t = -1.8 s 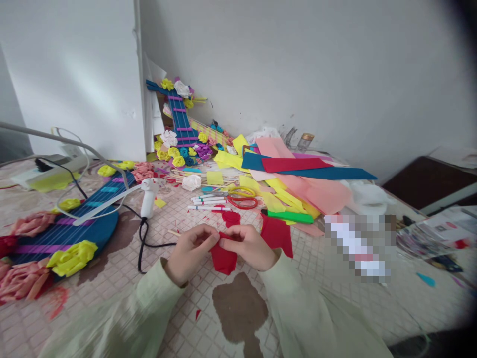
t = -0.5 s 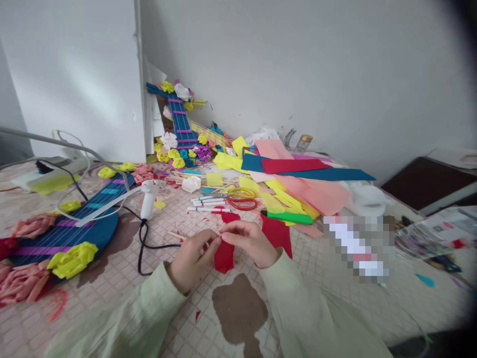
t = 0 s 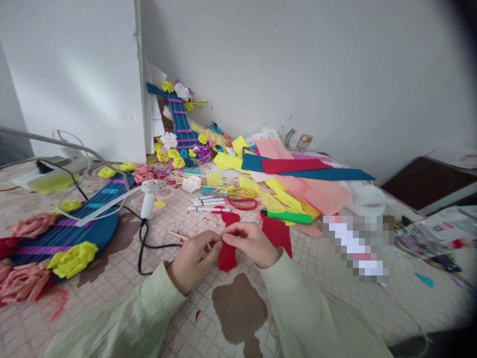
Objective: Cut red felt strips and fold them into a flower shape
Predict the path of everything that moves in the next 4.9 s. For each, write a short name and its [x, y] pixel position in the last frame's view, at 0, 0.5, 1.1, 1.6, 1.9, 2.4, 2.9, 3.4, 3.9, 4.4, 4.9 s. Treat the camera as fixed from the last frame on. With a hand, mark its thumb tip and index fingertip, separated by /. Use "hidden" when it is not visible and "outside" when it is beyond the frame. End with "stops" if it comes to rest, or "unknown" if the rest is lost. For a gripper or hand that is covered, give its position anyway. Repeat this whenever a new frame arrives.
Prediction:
small red felt piece: [227, 256] [226, 255] [223, 259] [220, 252] [221, 251] [221, 257] [224, 256] [218, 252] [220, 278] [232, 287] [249, 273]
left hand: [219, 243]/[223, 250] [218, 243]/[223, 248] [219, 243]/[222, 249] [217, 237]/[217, 247] [220, 240]/[221, 246] [222, 244]/[221, 251] [224, 243]/[223, 251] [223, 242]/[222, 245] [237, 273]/[237, 273] [236, 270]/[243, 264] [210, 233]/[214, 236]
right hand: [224, 237]/[221, 237] [225, 234]/[224, 236] [223, 236]/[222, 238] [225, 236]/[223, 236] [224, 235]/[223, 236] [223, 237]/[220, 238] [222, 238]/[222, 240] [233, 226]/[224, 223] [249, 271]/[237, 272] [264, 283]/[249, 285] [277, 276]/[266, 275]

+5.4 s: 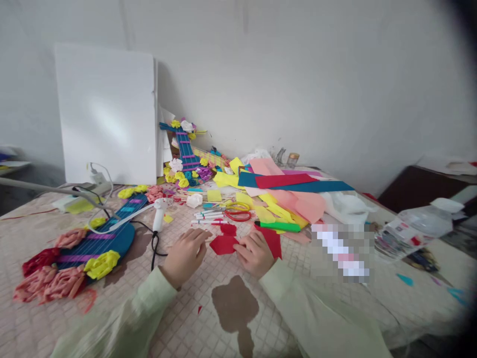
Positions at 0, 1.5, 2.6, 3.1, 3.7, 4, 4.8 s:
small red felt piece: [224, 245] [227, 258] stops
left hand: [204, 245]/[214, 238] [217, 266]/[224, 260] [220, 267]/[225, 268] [222, 267]/[223, 269] [222, 262]/[220, 268] stops
right hand: [240, 248]/[235, 248] [242, 261]/[238, 261] [241, 262]/[240, 265] stops

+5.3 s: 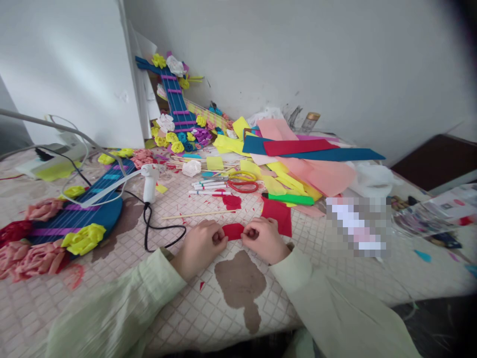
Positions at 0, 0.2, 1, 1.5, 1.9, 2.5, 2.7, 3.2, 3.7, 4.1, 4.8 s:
small red felt piece: [233, 231] [233, 231] [232, 231] [235, 232] [230, 233] [234, 225] [234, 227] [224, 231] [225, 231] [229, 234] [231, 234]
left hand: [223, 237]/[221, 243] [222, 237]/[222, 240] [218, 239]/[221, 240] [217, 239]/[221, 240] [216, 241]/[219, 240] [217, 224]/[217, 215] [225, 225]/[228, 225] [222, 223]/[224, 222] [222, 223]/[228, 219] [220, 244]/[225, 235] [220, 245]/[221, 244]
right hand: [245, 235]/[247, 239] [245, 235]/[247, 239] [243, 240]/[234, 246] [255, 236]/[248, 245] [237, 225]/[229, 218] [232, 216]/[230, 215] [232, 216]/[233, 214] [252, 206]/[251, 213] [244, 228]/[237, 231] [245, 235]/[240, 235] [241, 238]/[241, 238]

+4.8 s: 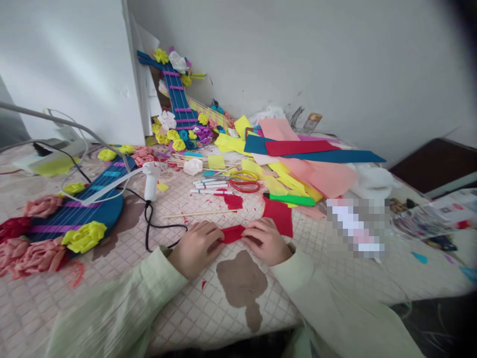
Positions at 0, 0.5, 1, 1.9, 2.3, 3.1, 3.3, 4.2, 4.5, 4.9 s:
left hand: [222, 245]/[223, 244] [222, 244]/[219, 241] [220, 240]/[221, 243] [222, 237]/[218, 242] [221, 237]/[217, 242] [222, 237]/[217, 240] [221, 236]/[216, 238] [219, 238]/[229, 231] [219, 238]/[230, 236] [223, 238]/[229, 235]
right hand: [243, 238]/[242, 238] [243, 239]/[242, 238] [242, 235]/[242, 237] [240, 233]/[244, 237] [240, 234]/[244, 238] [241, 235]/[245, 237] [241, 234]/[238, 237] [254, 239]/[246, 244] [247, 238]/[237, 230] [240, 233]/[234, 233]

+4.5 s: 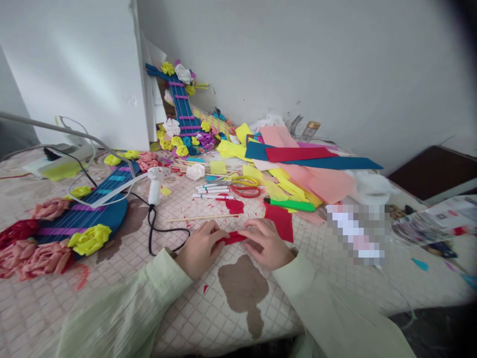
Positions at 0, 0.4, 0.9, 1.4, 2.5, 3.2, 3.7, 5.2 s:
small red felt piece: [234, 238] [230, 236] [231, 234] [230, 236] [237, 227] [237, 236] [237, 235] [243, 216]
wooden skewer: [203, 218] [203, 218] [203, 218] [203, 218] [203, 218] [231, 209] [239, 198] [266, 208]
left hand: [221, 242]/[231, 240] [225, 242]/[231, 239] [222, 238]/[227, 236] [226, 241]/[231, 233] [226, 234]/[229, 242] [226, 238]/[227, 246] [225, 236]/[228, 242] [228, 221]/[231, 222]
right hand: [249, 242]/[239, 234] [241, 238]/[235, 237] [240, 235]/[238, 232] [238, 237]/[238, 235] [248, 222]/[245, 220] [246, 213]/[243, 214] [257, 211]/[253, 211] [299, 232]/[292, 233]

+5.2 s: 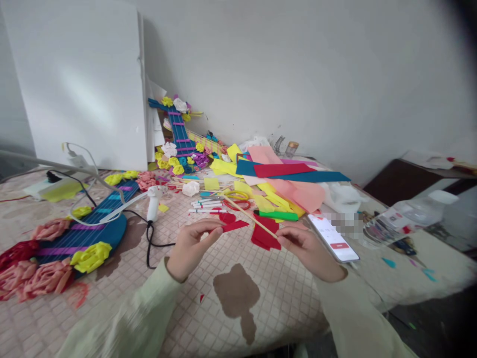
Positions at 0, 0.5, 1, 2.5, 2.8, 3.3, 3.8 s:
small red felt piece: [233, 226] [233, 248] [241, 283] [214, 230] [210, 224] [203, 223] [201, 226]
wooden skewer: [253, 219] [254, 233] [254, 249] [259, 253] stops
green utility knife: [277, 215] [277, 215] [277, 215] [277, 215] [277, 215] [278, 215] [261, 210]
left hand: [221, 231]/[224, 232] [223, 250]/[228, 252] [230, 275]/[236, 279] [205, 229]/[205, 233] [205, 222]/[204, 227] [196, 223]/[198, 227] [194, 226]/[194, 228]

